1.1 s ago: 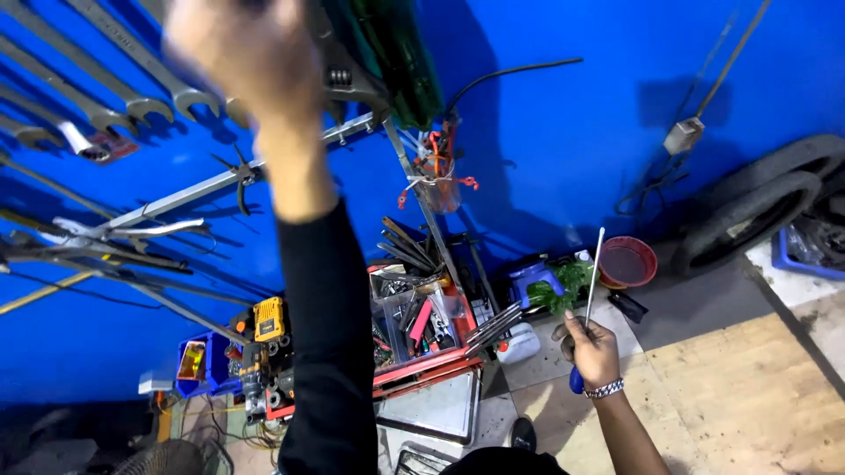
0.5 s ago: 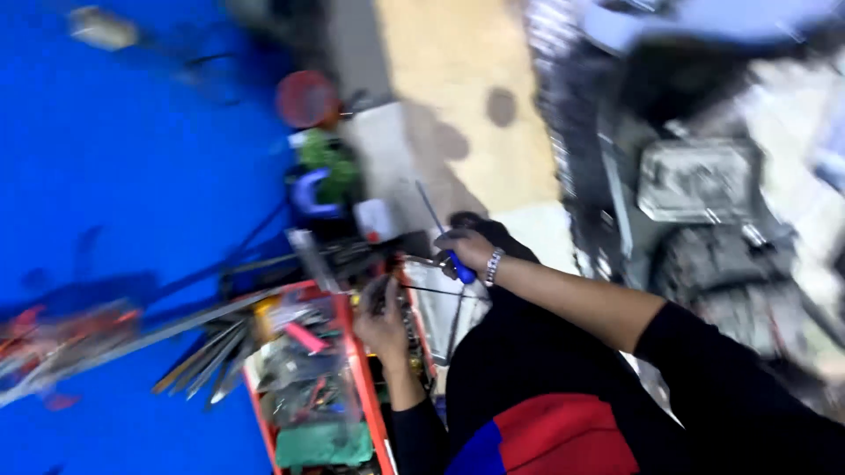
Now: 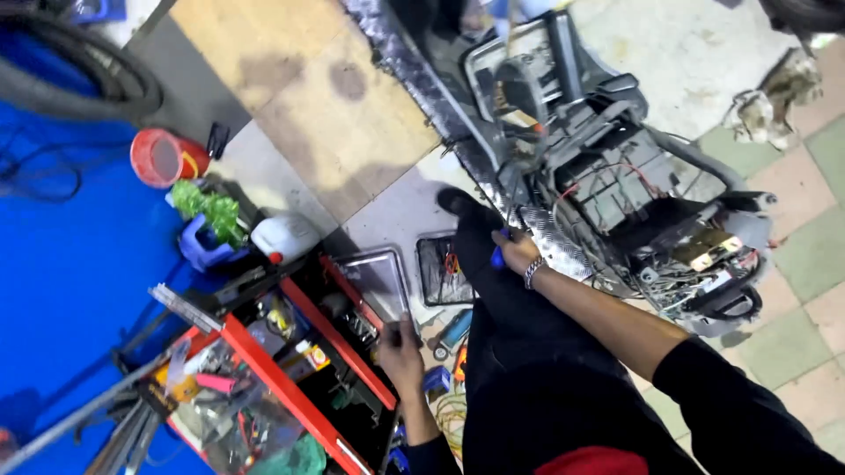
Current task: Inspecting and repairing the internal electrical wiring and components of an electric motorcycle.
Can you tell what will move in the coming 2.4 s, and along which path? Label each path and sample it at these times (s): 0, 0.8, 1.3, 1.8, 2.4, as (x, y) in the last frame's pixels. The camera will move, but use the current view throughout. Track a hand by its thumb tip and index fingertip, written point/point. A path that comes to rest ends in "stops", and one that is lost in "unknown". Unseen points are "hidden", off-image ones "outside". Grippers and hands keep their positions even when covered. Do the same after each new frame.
blue-handled screwdriver: (502, 245) (526, 142) stops
thin black hex key: hidden hidden (532, 317) (582, 348) (568, 324)
left hand: (404, 320)/(409, 333) (468, 331)/(471, 344) (535, 329)/(533, 338) (600, 249)/(610, 237) (605, 262)/(616, 249)
right hand: (494, 233)/(502, 234) (493, 176)/(499, 177) (548, 309)/(543, 308) (581, 345)/(577, 345) (570, 318)/(567, 319)

